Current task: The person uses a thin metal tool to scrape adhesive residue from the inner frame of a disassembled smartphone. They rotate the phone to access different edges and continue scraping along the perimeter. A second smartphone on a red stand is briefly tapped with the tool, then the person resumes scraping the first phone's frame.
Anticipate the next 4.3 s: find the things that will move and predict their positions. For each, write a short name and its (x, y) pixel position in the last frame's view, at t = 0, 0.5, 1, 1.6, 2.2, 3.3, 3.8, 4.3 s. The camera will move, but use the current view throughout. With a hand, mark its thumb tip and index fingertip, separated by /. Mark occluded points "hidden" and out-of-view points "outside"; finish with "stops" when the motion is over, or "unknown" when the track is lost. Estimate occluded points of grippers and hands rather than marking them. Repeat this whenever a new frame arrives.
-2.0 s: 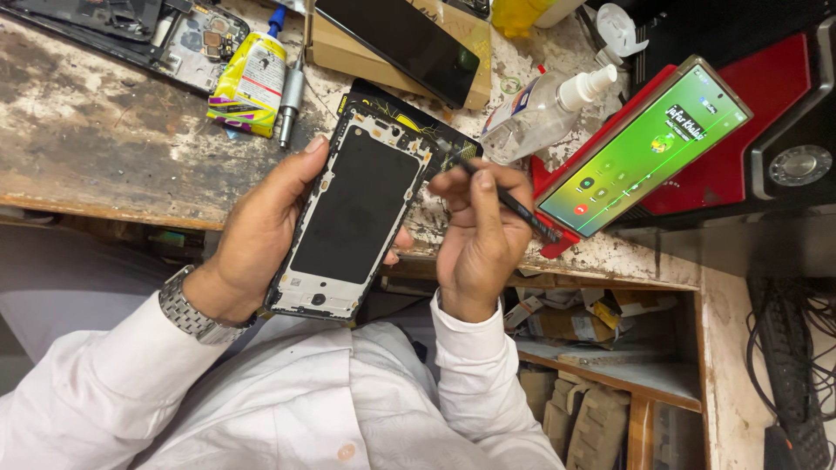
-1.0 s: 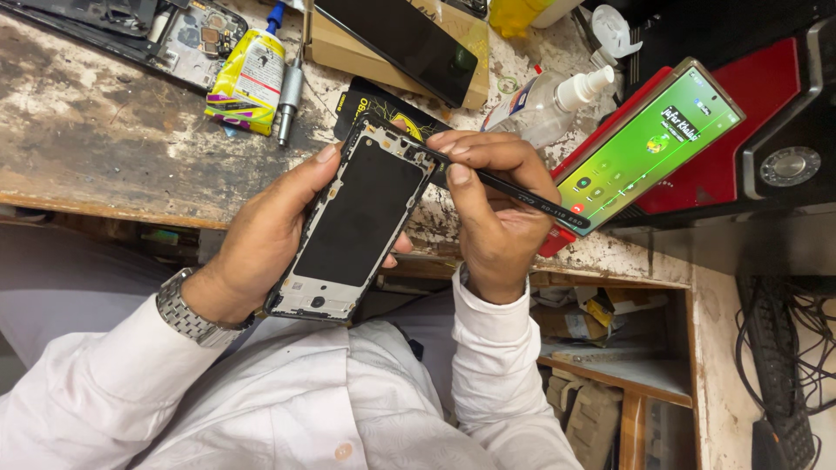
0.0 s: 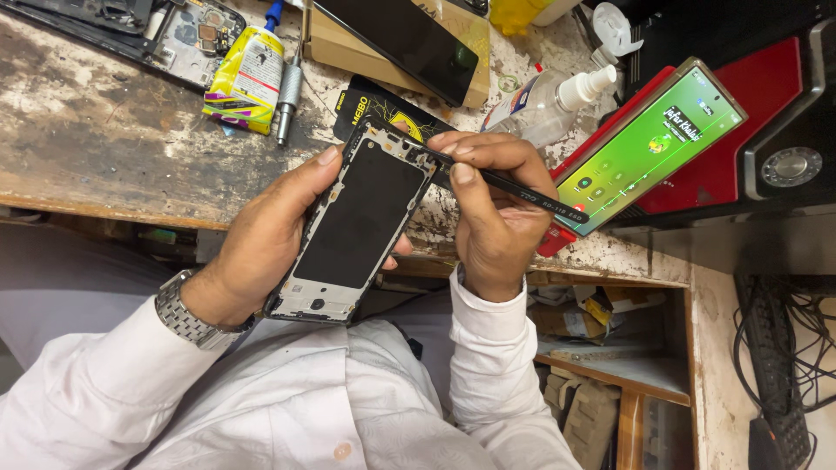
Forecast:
black metal tweezers: (506, 187) (503, 184) (502, 186) (497, 184) (496, 181) stops

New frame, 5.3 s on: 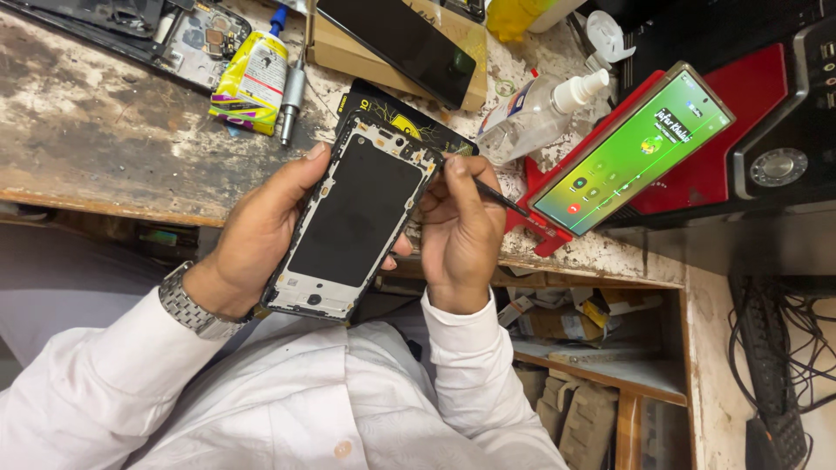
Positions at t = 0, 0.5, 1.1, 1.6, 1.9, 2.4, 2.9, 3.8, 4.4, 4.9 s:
disassembled smartphone frame: (351, 215) (346, 209) (351, 206) (341, 200) (335, 198) (334, 195) (334, 194) (332, 199) stops
black metal tweezers: (490, 193) (492, 187) (488, 185) (484, 186) (485, 190) (479, 188) (480, 190) (478, 201) (477, 206) (474, 207)
left hand: (317, 148)/(397, 179) (305, 136)/(391, 164) (308, 134)/(399, 160) (290, 123)/(385, 148) (282, 120)/(382, 141) (271, 118)/(378, 138) (270, 117)/(377, 135) (275, 115)/(385, 142) (276, 120)/(380, 139) (274, 120)/(377, 138)
right hand: (461, 165)/(454, 168) (489, 171)/(482, 169) (463, 164)/(458, 162) (478, 172)/(475, 165) (478, 176)/(475, 168) (474, 177)/(474, 168) (467, 181)/(471, 169) (462, 189)/(469, 179) (457, 193)/(466, 182) (457, 195)/(464, 184)

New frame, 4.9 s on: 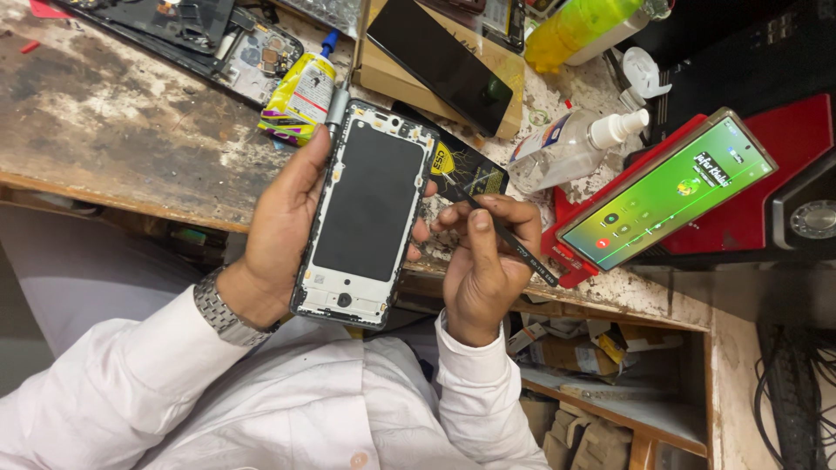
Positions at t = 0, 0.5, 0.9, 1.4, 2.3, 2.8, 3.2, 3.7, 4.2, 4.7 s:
disassembled smartphone frame: (364, 214) (375, 227) (370, 229) stops
black metal tweezers: (499, 228) (502, 200) (483, 192) (466, 186) (467, 187) (465, 187) (468, 186) (468, 189) (469, 189) (463, 197)
left hand: (318, 131)/(412, 156) (355, 155)/(424, 171) (358, 152)/(422, 194) (352, 151)/(417, 190) (354, 153)/(416, 193) (352, 148)/(415, 191) (352, 149)/(415, 189) (358, 154)/(414, 183) (362, 154)/(416, 192) (359, 155)/(413, 201)
right hand: (483, 215)/(491, 206) (468, 183)/(480, 176) (444, 166)/(456, 162) (427, 164)/(435, 167) (432, 167)/(441, 164) (429, 165)/(438, 161) (432, 169)/(440, 167) (430, 169)/(437, 170) (438, 173)/(447, 171) (423, 184)/(430, 184)

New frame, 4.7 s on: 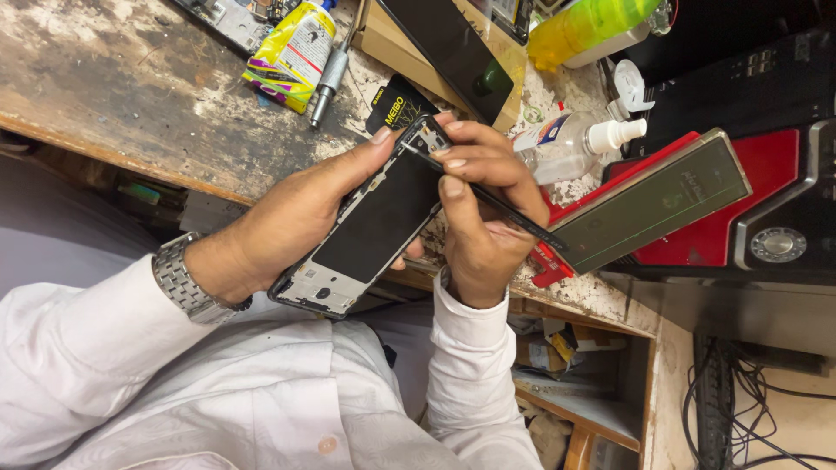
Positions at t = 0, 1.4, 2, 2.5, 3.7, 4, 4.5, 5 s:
disassembled smartphone frame: (371, 219) (368, 238) (364, 243) (362, 243) (356, 242) (353, 243) (354, 243) (355, 215)
black metal tweezers: (486, 197) (525, 171) (519, 179) (520, 181) (470, 218) (465, 227) (504, 229) (395, 265)
left hand: (378, 135)/(425, 192) (382, 152)/(426, 212) (380, 148)/(426, 214) (373, 145)/(425, 216) (352, 128)/(432, 189) (351, 129)/(438, 186) (340, 120)/(439, 193) (330, 109)/(411, 149)
right hand: (445, 177)/(453, 179) (471, 163)/(504, 164) (467, 158)/(500, 171) (472, 162)/(510, 166) (412, 199)/(446, 200) (422, 199)/(450, 215) (483, 212)/(510, 208) (371, 229)/(371, 231)

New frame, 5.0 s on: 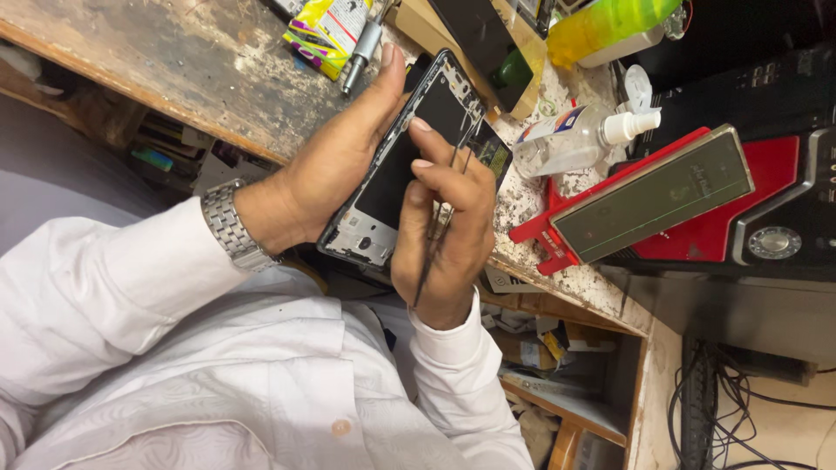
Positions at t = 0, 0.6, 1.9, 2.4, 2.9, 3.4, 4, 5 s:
disassembled smartphone frame: (398, 163) (405, 150) (412, 152) (409, 154) (408, 160) (416, 147) (411, 155) (412, 153)
black metal tweezers: (441, 209) (419, 197) (465, 182) (452, 193) (431, 180) (440, 218) (451, 201) (454, 207)
left hand: (390, 47)/(460, 101) (387, 44)/(463, 93) (385, 46)/(444, 51) (392, 40)/(460, 85) (394, 55)/(456, 102) (397, 38)/(467, 98) (385, 23)/(449, 52) (394, 42)/(470, 115)
right hand: (419, 173)/(422, 171) (400, 168)/(399, 166) (412, 144)/(446, 142) (425, 133)/(449, 149) (407, 151)/(428, 156) (425, 182)/(434, 198) (409, 149)/(444, 176) (409, 148)/(448, 175)

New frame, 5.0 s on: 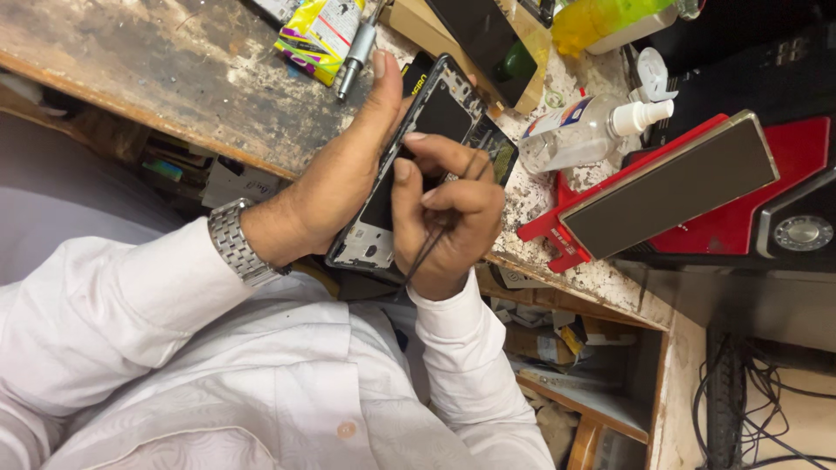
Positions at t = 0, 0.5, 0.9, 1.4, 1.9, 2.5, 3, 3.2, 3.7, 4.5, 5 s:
disassembled smartphone frame: (402, 167) (401, 170) (397, 172) (405, 165) (417, 154) (436, 147) (463, 151) (461, 154) (455, 156) (413, 164) (420, 161)
black metal tweezers: (447, 219) (444, 204) (438, 207) (520, 229) (482, 284) (495, 279) (509, 288) (507, 289) (489, 290) (525, 284) (537, 276)
left hand: (375, 62)/(459, 125) (372, 69)/(439, 103) (375, 65)/(449, 106) (363, 48)/(459, 121) (360, 44)/(470, 102) (384, 35)/(482, 74) (418, 97)/(431, 68) (416, 89)/(429, 84) (441, 49)/(435, 73) (431, 144)/(433, 111) (437, 149)/(440, 121)
right hand: (399, 162)/(438, 188) (395, 155)/(432, 178) (403, 154)/(429, 176) (524, 180)/(536, 198) (457, 225)/(485, 234) (458, 236)/(486, 243) (478, 244)/(505, 255) (475, 245)/(502, 256) (458, 250)/(485, 260) (494, 243)/(518, 250) (493, 231)/(529, 242)

